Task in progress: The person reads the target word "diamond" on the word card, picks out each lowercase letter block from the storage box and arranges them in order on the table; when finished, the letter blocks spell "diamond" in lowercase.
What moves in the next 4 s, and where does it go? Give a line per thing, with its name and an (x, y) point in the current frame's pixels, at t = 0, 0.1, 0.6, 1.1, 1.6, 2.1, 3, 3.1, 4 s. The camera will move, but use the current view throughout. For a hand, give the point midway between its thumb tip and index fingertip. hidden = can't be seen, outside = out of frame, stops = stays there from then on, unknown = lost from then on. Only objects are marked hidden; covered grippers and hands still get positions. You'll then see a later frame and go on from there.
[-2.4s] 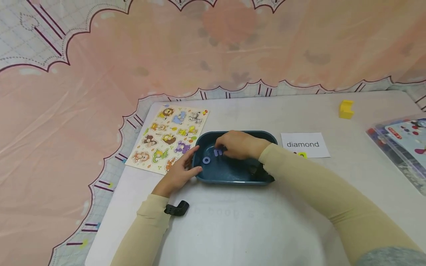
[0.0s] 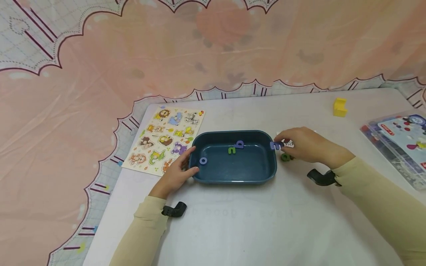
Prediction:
purple letter m block: (276, 146) (278, 146) (292, 144) (307, 145) (309, 151) (309, 153) stops
right hand: (274, 146) (276, 146) (291, 145) (305, 146) (307, 150) (306, 152) (302, 153) (302, 153) (293, 137)

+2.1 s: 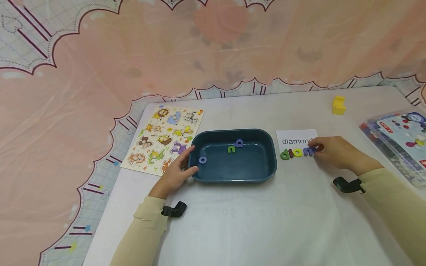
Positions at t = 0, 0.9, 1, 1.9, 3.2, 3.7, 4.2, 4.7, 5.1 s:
right hand: (306, 151) (302, 151) (302, 152) (292, 136) (218, 149) (210, 153) (204, 157) (202, 163) (202, 163)

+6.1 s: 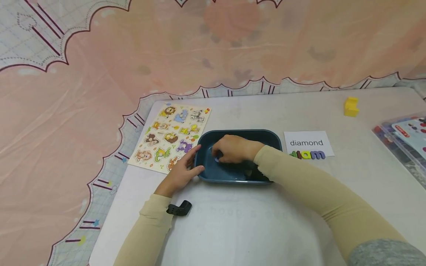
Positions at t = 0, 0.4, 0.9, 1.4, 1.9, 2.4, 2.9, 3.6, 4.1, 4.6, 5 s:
purple letter o block: (217, 159) (220, 151) (236, 144) (256, 141) (285, 139) (309, 143) (324, 149) (330, 151) stops
right hand: (211, 159) (214, 152) (231, 145) (252, 141) (280, 140) (304, 144) (319, 150) (325, 152) stops

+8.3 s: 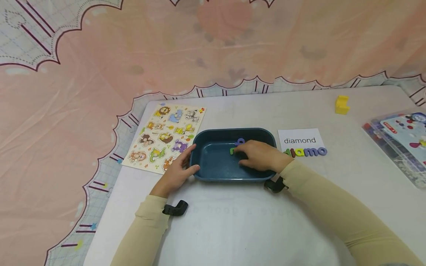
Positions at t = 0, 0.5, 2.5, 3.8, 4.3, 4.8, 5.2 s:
green letter n block: (233, 151) (237, 156) (240, 158) (241, 156) (242, 158) (241, 158) (241, 152)

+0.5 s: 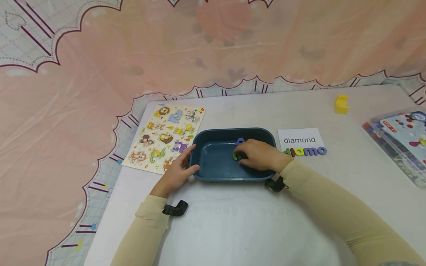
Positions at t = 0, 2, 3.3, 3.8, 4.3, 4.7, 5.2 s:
green letter n block: (236, 156) (240, 158) (241, 156) (241, 157) (241, 158) (240, 151) (278, 138)
right hand: (232, 158) (233, 159) (235, 157) (235, 158) (236, 158) (237, 151) (273, 140)

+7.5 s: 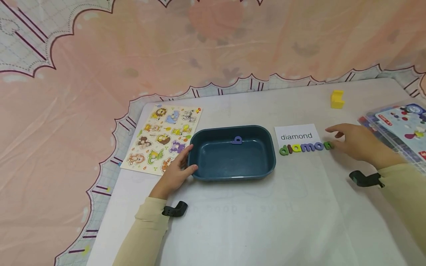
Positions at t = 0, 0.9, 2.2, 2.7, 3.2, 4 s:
right hand: (323, 138) (256, 137) (234, 146) (233, 149) (233, 151) (235, 155)

